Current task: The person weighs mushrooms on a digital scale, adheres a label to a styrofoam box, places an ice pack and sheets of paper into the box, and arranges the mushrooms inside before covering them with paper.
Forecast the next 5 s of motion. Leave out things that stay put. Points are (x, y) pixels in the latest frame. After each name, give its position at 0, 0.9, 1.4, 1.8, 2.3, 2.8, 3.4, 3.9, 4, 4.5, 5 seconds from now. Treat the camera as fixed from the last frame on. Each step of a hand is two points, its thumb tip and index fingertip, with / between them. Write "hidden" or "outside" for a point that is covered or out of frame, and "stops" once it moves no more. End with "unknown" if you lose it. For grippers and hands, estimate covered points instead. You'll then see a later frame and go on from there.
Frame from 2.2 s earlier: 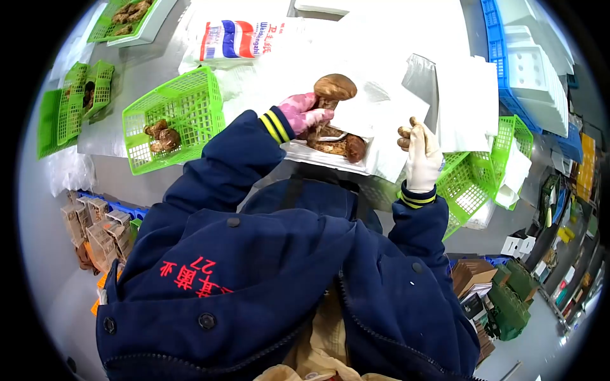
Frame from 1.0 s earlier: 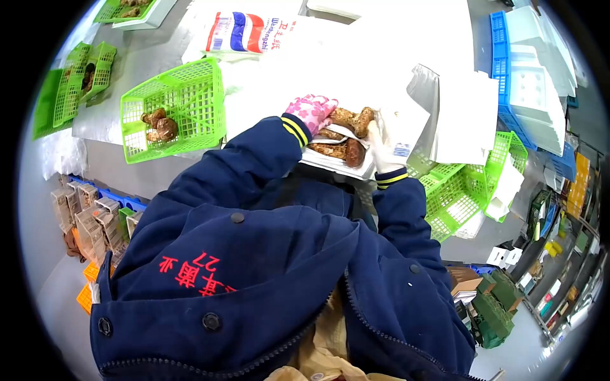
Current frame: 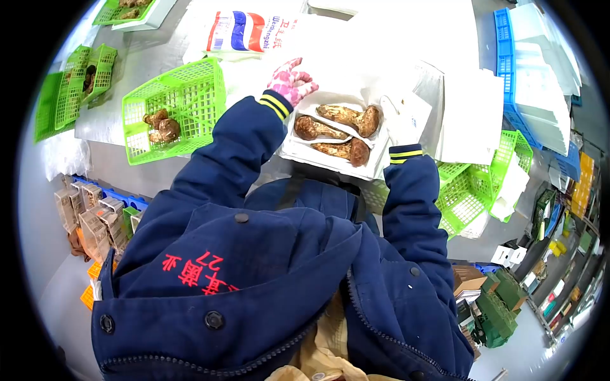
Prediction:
long brown matsutake mushroom: (165, 131) (165, 131) (165, 131) (165, 131) (165, 131) (116, 178) (180, 98) (336, 71) (346, 74) (315, 84) (283, 91)
short brown matsutake mushroom: (154, 117) (154, 117) (154, 117) (154, 117) (154, 117) (154, 117) (154, 117) (154, 117) (154, 117) (154, 117) (94, 150)
white pleated paper liner sheet: (348, 88) (342, 91) (328, 95) (272, 108) (195, 145) (178, 143) (249, 73) (332, 50) (343, 61) stops
left hand: (316, 86)/(305, 66) (324, 107)/(328, 101) (296, 113)/(298, 110) (215, 146)/(219, 141) (105, 197)/(108, 192) (93, 204)/(91, 192) (106, 138)/(125, 134) (266, 86)/(273, 79) (240, 73)/(246, 65) (262, 83)/(260, 60) (109, 132)/(102, 127)
right hand: (381, 104)/(390, 96) (340, 112)/(349, 85) (318, 98)/(331, 85) (223, 152)/(222, 134) (163, 211)/(160, 197) (143, 195)/(138, 176) (156, 146)/(164, 119) (301, 88)/(310, 62) (323, 87)/(330, 62) (288, 88)/(290, 70) (199, 117)/(196, 92)

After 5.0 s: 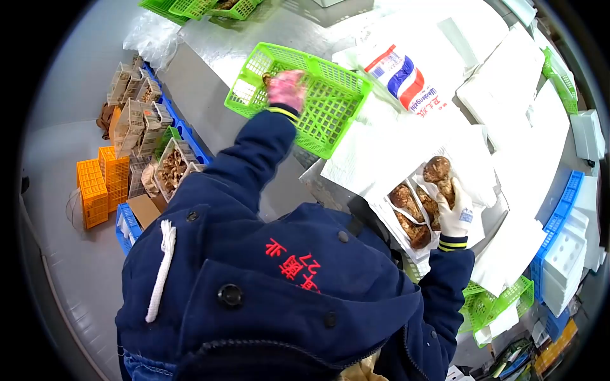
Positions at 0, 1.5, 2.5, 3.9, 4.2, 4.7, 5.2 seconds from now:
long brown matsutake mushroom: (442, 179) (493, 267) (493, 267) (493, 267) (494, 258) (493, 224) (475, 195)
short brown matsutake mushroom: (270, 82) (486, 231) (438, 187) stops
white pleated paper liner sheet: (462, 164) (510, 227) (519, 224) (524, 248) (518, 243) (516, 229) (513, 214)
left hand: (309, 85)/(302, 71) (493, 216)/(497, 203) (519, 206)/(514, 181) (507, 247)/(511, 236) (495, 242)/(509, 229) (485, 238)/(491, 228) (477, 225)/(485, 217)
right hand: (441, 197)/(456, 179) (489, 247)/(494, 233) (517, 247)/(525, 246) (522, 270)/(525, 265) (504, 278)/(517, 265) (526, 259)/(530, 256) (500, 235)/(508, 224)

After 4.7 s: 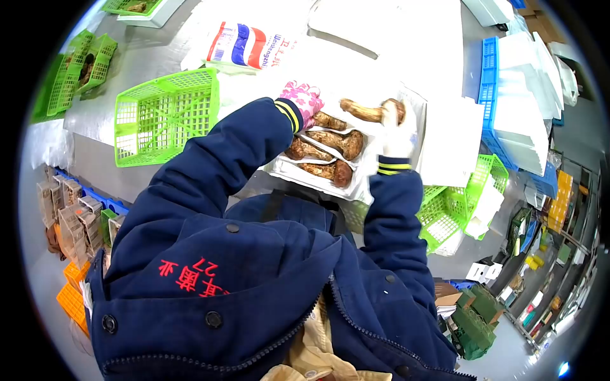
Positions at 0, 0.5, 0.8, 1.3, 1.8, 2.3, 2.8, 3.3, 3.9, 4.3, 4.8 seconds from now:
long brown matsutake mushroom: (373, 112) (334, 99) (335, 111) (350, 111) (355, 99) (377, 121) (392, 122) (381, 108) (374, 101) (377, 103) (379, 97)
white pleated paper liner sheet: (353, 88) (338, 77) (324, 78) (361, 85) stops
left hand: (312, 123)/(317, 108) (297, 118)/(304, 104) (287, 117)/(293, 104) (309, 115)/(318, 91) (333, 84)/(339, 75) (397, 134)/(403, 121) (436, 137)/(431, 127) (403, 103)/(407, 90) (390, 74)/(399, 69) (387, 83)/(392, 81) (395, 76)/(394, 75)
right hand: (389, 106)/(404, 103) (338, 107)/(338, 90) (335, 114)/(331, 101) (356, 109)/(361, 89) (354, 91)/(364, 62) (433, 141)/(434, 132) (459, 164)/(458, 156) (429, 119)/(428, 114) (423, 110)/(423, 105) stops

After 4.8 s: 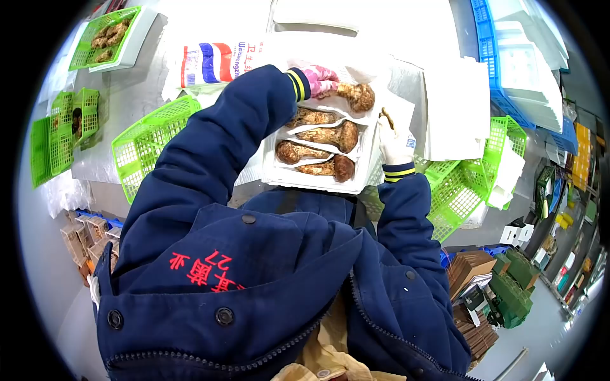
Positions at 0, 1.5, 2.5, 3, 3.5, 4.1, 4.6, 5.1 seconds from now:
long brown matsutake mushroom: (351, 94) (347, 95) (339, 106) stops
white pleated paper liner sheet: (351, 70) (351, 70) (323, 60) (383, 62) (341, 83) (341, 83) hidden hidden
white tissue paper sheet: hidden (457, 105) (457, 105) (457, 105) (467, 103) (473, 78) (361, 77) (347, 68)
left hand: (336, 86)/(338, 83) (325, 99)/(341, 88) (300, 60)/(311, 35) (363, 68)/(373, 56) (384, 82)/(394, 71) (345, 33)/outside (218, 16)/outside (120, 115)/(106, 99)
right hand: (382, 119)/(384, 111) (379, 109)/(380, 101) (344, 57)/(360, 40) (394, 69)/(396, 68) (508, 105)/(515, 109) unknown

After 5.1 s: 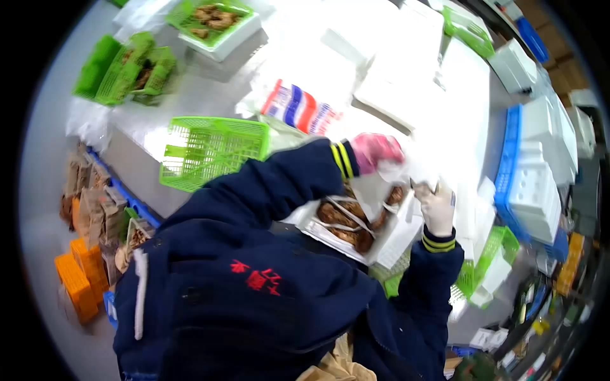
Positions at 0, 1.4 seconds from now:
white tissue paper sheet: (412, 167) (393, 156)
left hand: (385, 162)/(403, 160) (422, 139)/(418, 138)
right hand: (419, 187)/(419, 185) (455, 146)/(458, 138)

